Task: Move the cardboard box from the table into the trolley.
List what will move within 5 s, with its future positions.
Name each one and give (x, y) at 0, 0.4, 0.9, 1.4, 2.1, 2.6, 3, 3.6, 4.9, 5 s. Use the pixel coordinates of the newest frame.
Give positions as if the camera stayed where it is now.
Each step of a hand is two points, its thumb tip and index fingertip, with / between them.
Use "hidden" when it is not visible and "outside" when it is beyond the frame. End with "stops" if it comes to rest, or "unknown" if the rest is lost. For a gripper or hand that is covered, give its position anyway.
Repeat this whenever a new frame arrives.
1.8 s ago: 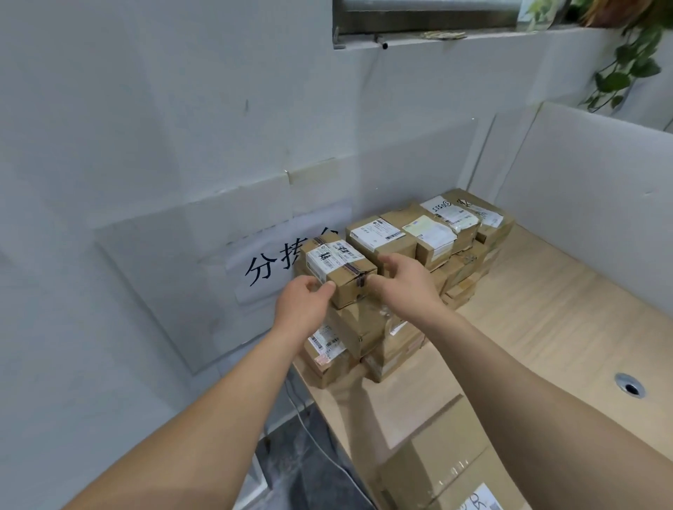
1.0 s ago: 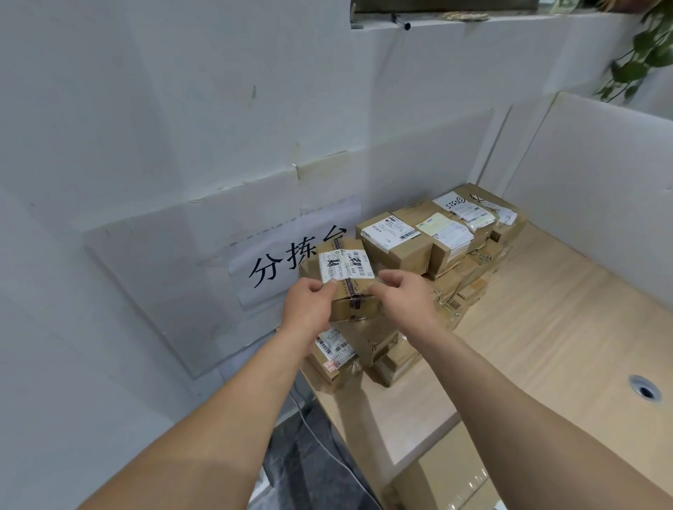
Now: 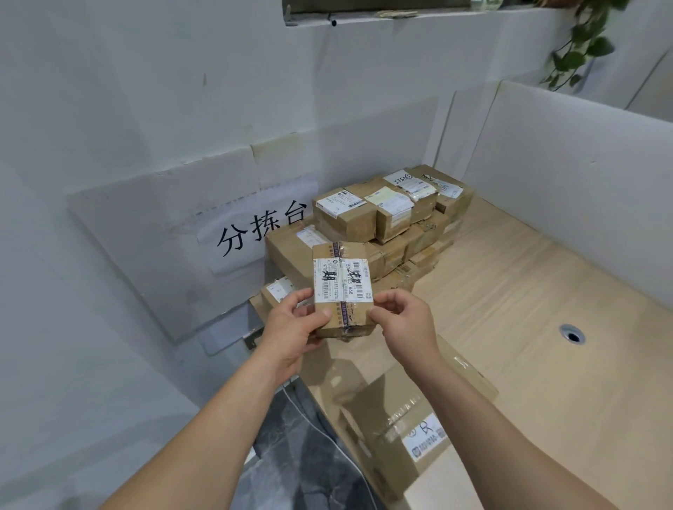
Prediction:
small cardboard box with purple tape: (343, 288) (383, 330) (382, 370) (416, 416) (412, 429) (382, 395) (361, 382) (312, 409) outside hidden
long cardboard box with small R label: (412, 415) (412, 415) (418, 408) (451, 436) (444, 436) (443, 431) (441, 406) (393, 402) outside outside
left hand: (331, 312)/(320, 289) (363, 359)/(357, 329) (364, 385)/(364, 372) (396, 432)/(396, 413) (389, 448)/(393, 426) (365, 416)/(365, 382) (338, 404)/(338, 362) (292, 453)/(284, 395) unknown
right hand: (370, 315)/(369, 306) (418, 356)/(417, 350) (452, 431)/(460, 413) (485, 447)/(476, 435) (475, 454)/(480, 433) (470, 450)/(475, 420) (465, 428)/(468, 395) (431, 438)/(421, 385) outside outside

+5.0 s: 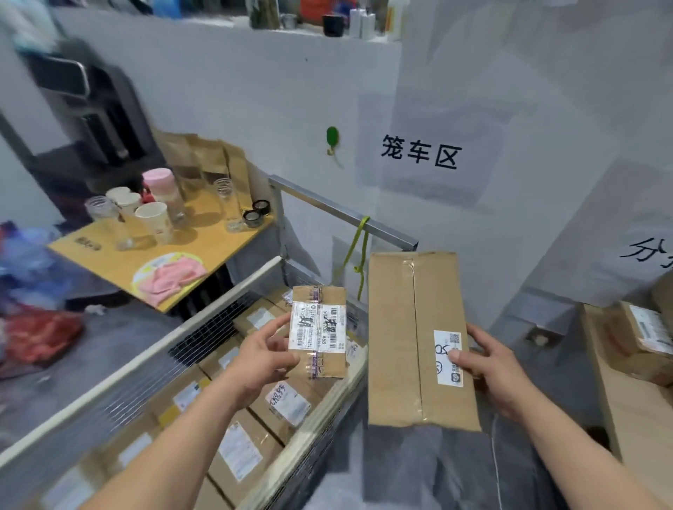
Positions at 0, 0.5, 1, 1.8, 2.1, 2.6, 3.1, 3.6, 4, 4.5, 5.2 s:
small cardboard box with purple tape: (319, 331) (167, 342) (152, 353) (215, 366) (223, 357) (225, 357) (229, 349) stops
long cardboard box with small R label: (420, 339) (287, 318) (239, 324) (270, 337) (269, 327) (278, 327) (277, 309) (276, 302) stops
left hand: (299, 365)/(301, 314) (147, 380)/(140, 332) (141, 385)/(120, 348) (211, 383)/(194, 372) (222, 369)/(205, 361) (225, 370)/(208, 363) (229, 368)/(223, 357) (230, 369)/(221, 358) (224, 366)/(215, 354) (215, 339)/(203, 329) (325, 299)/(319, 273)
right hand: (442, 361)/(450, 324) (300, 330)/(305, 296) (248, 320)/(254, 300) (275, 333)/(281, 324) (270, 324)/(280, 320) (283, 326)/(285, 322) (270, 316)/(288, 319) (278, 308)/(291, 304) (281, 316)/(293, 315) (259, 315)/(265, 310) (356, 311)/(369, 294)

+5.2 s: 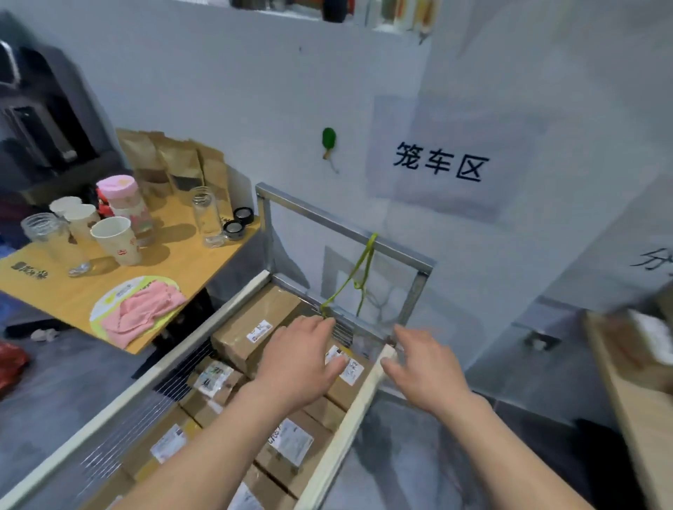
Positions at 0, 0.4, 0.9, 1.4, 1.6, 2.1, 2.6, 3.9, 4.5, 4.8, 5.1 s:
left hand: (350, 350)/(336, 312) (542, 351)/(520, 305) outside outside outside outside outside outside outside outside outside
right hand: (383, 357)/(392, 331) (572, 367)/(577, 343) outside outside outside outside outside outside outside outside outside

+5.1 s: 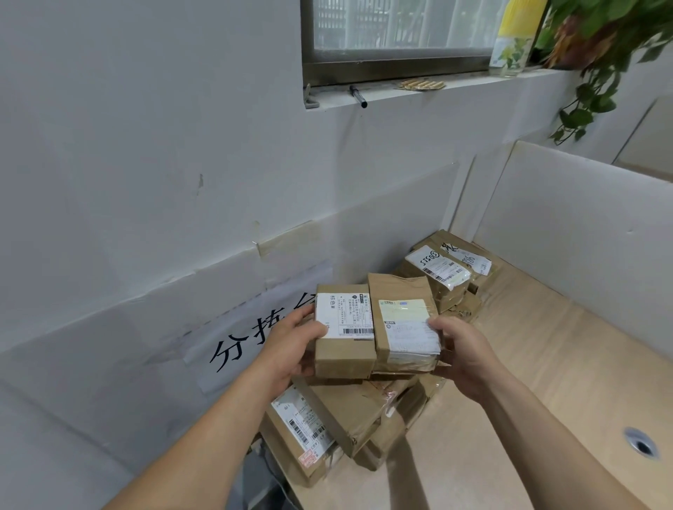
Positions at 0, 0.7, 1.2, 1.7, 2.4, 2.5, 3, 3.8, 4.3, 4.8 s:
small cardboard box with white barcode label: (345, 329) (342, 320) (316, 356) (224, 509) hidden hidden hidden hidden hidden hidden
cardboard box with yellow and white label: (404, 323) (416, 328) (416, 353) (353, 440) hidden hidden hidden hidden hidden hidden
left hand: (325, 332)/(325, 306) (315, 336)/(313, 304) (286, 403)/(281, 355) outside unknown
right hand: (426, 326)/(425, 327) (438, 347)/(437, 311) (457, 392)/(438, 339) (419, 504)/(380, 420) unknown

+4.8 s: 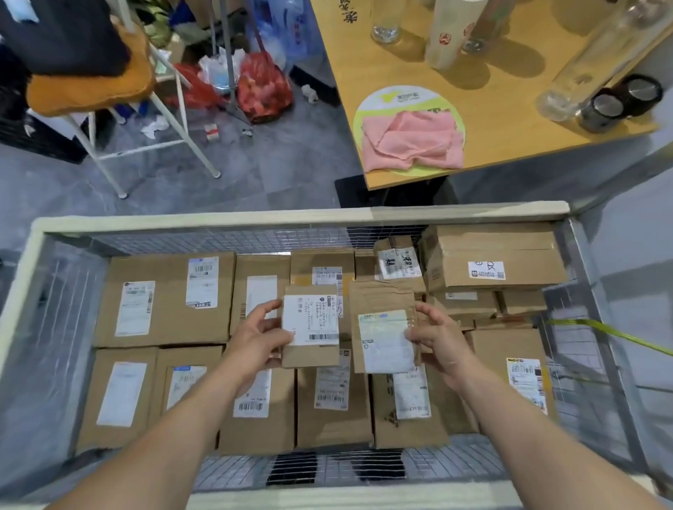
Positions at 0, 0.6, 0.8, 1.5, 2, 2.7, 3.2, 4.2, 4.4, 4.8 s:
small cardboard box with white barcode label: (311, 325) (306, 277) (317, 276) (325, 267) (336, 257) (336, 257) (336, 257) hidden hidden hidden
cardboard box with yellow and white label: (385, 327) (358, 269) (358, 264) (368, 257) (368, 257) (368, 257) hidden hidden hidden hidden
left hand: (290, 338)/(287, 304) (289, 289)/(283, 265) (302, 297)/(299, 272) (318, 274)/(305, 253) (401, 306)/(392, 256) outside outside unknown
right hand: (404, 339)/(407, 308) (373, 275)/(373, 258) (381, 281)/(375, 263) (397, 283)/(407, 261) (471, 341)/(495, 301) outside outside unknown

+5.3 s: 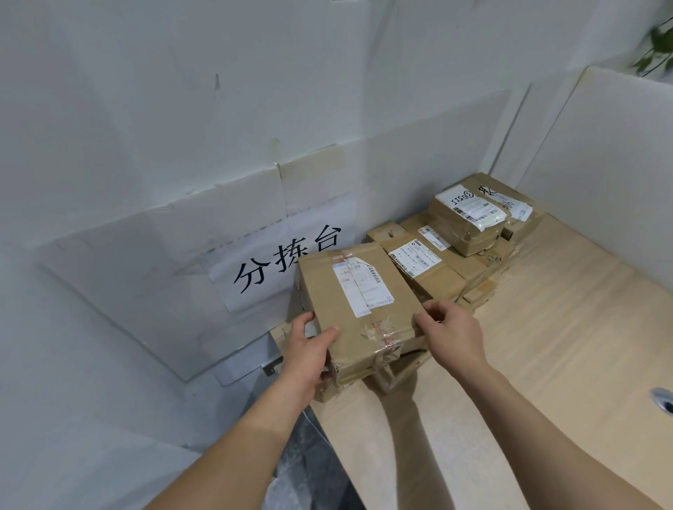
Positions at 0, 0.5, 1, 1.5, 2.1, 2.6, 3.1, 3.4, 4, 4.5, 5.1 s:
wide cardboard box with white label and clear tape: (360, 306) (357, 313) (359, 317) (376, 337) (461, 426) (487, 479) (474, 477) (471, 476) (465, 474) (465, 474) (447, 464)
narrow cardboard box with white label: (419, 263) (412, 263) (420, 278) (455, 321) (559, 448) (601, 503) outside outside outside outside outside
left hand: (339, 328)/(318, 315) (330, 339)/(304, 315) (329, 344)/(309, 316) (340, 367)/(325, 331) (413, 457)/(396, 392) outside/(425, 449) (455, 471)/(442, 437) (428, 471)/(418, 447) outside outside (409, 427)/(393, 406)
right hand: (419, 317)/(415, 323) (421, 298)/(432, 278) (433, 319)/(445, 283) (462, 368)/(488, 325) outside/(598, 470) outside outside outside outside outside outside

